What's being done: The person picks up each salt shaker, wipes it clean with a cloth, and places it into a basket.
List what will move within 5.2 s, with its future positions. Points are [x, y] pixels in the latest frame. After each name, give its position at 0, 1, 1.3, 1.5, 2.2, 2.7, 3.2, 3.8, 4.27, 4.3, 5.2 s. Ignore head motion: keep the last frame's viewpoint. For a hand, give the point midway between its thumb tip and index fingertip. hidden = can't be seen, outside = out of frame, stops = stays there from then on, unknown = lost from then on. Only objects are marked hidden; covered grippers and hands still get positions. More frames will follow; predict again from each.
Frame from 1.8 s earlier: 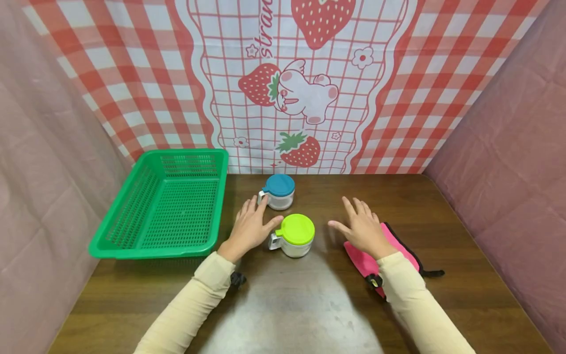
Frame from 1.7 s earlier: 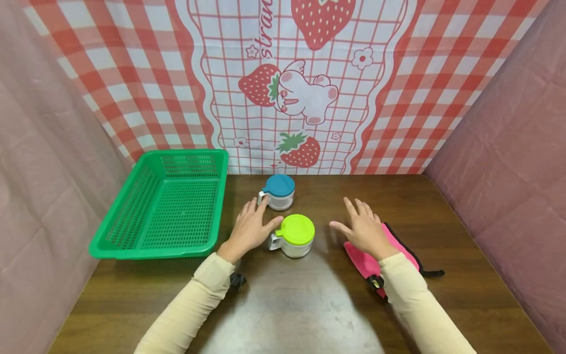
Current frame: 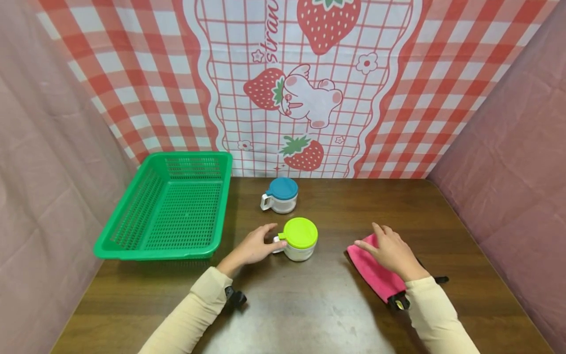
right hand: [369, 232] [378, 253] stops

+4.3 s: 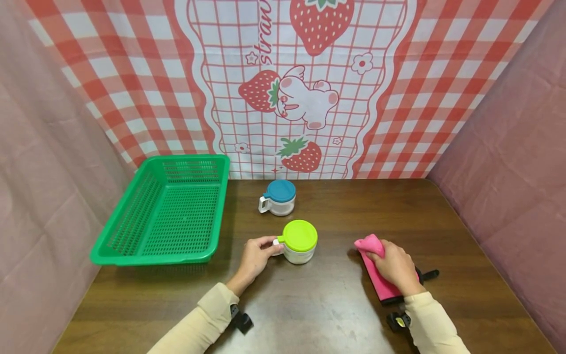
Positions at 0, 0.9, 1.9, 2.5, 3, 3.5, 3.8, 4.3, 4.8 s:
salt jar with lime green lid: [299, 242] [300, 242] [294, 239] [291, 231] [290, 224] [291, 220] [293, 220] [296, 220] [298, 222]
pink cloth with black trim: [378, 265] [378, 266] [374, 264] [368, 257] [358, 251] [351, 246] [345, 242] [332, 240] [326, 244]
left hand: [287, 241] [288, 240] [281, 234] [278, 226] [277, 219] [278, 215] [279, 214] [283, 215] [286, 217]
right hand: [377, 250] [377, 252] [374, 244] [371, 235] [361, 230] [354, 227] [347, 223] [334, 220] [327, 223]

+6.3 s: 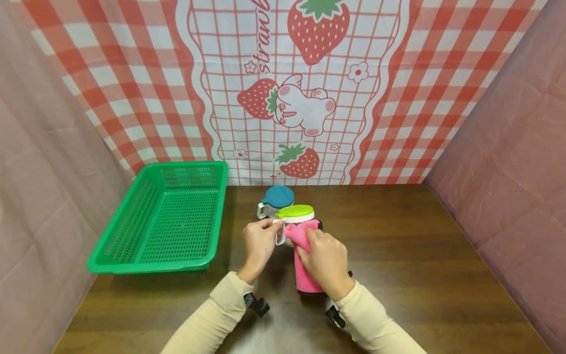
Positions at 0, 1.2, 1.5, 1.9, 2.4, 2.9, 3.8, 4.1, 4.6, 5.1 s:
pink cloth with black trim: [305, 256] [322, 256] [316, 252] [305, 252] [305, 263] [321, 260] [326, 246] [323, 249] [326, 250] [328, 248]
right hand: [306, 241] [326, 239] [320, 233] [309, 235] [311, 248] [321, 240] [325, 225] [322, 229] [325, 228] [328, 228]

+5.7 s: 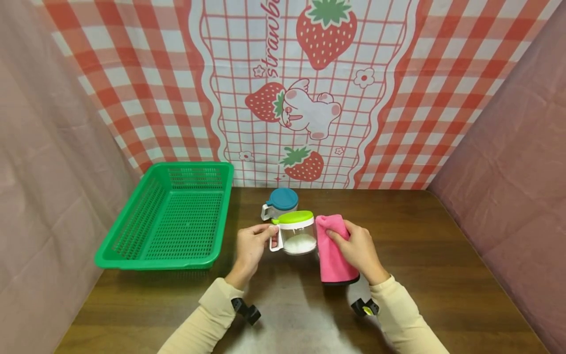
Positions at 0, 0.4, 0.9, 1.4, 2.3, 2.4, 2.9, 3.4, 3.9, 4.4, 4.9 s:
salt jar with lime green lid: [298, 232] [296, 232] [295, 232] [295, 232] [298, 235] [299, 235] [303, 243] [309, 248] [303, 241] stops
pink cloth with black trim: [333, 250] [330, 249] [317, 252] [313, 253] [332, 251] [333, 250] [336, 250] [335, 253] [337, 251] [337, 249] [337, 254]
left hand: [283, 226] [282, 226] [284, 227] [284, 228] [283, 229] [283, 229] [284, 233] [290, 235] [284, 231] stops
right hand: [335, 231] [330, 230] [318, 232] [316, 236] [332, 231] [334, 231] [335, 230] [334, 232] [335, 231] [338, 230] [334, 234]

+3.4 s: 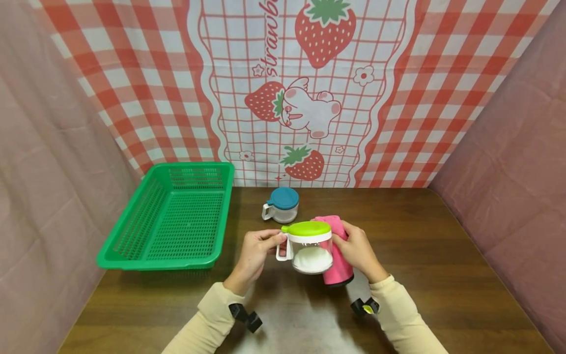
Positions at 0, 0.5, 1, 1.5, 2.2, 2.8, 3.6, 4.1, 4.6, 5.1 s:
salt jar with lime green lid: [310, 247] [304, 240] [300, 237] [301, 240] [302, 241] [303, 241] [312, 243] [312, 243] [309, 242] [306, 240]
pink cloth with black trim: [336, 252] [338, 249] [338, 248] [338, 253] [336, 253] [335, 250] [320, 273] [313, 275] [324, 264] [334, 255]
right hand: [335, 231] [336, 230] [339, 229] [335, 233] [333, 232] [332, 229] [316, 230] [313, 239] unknown

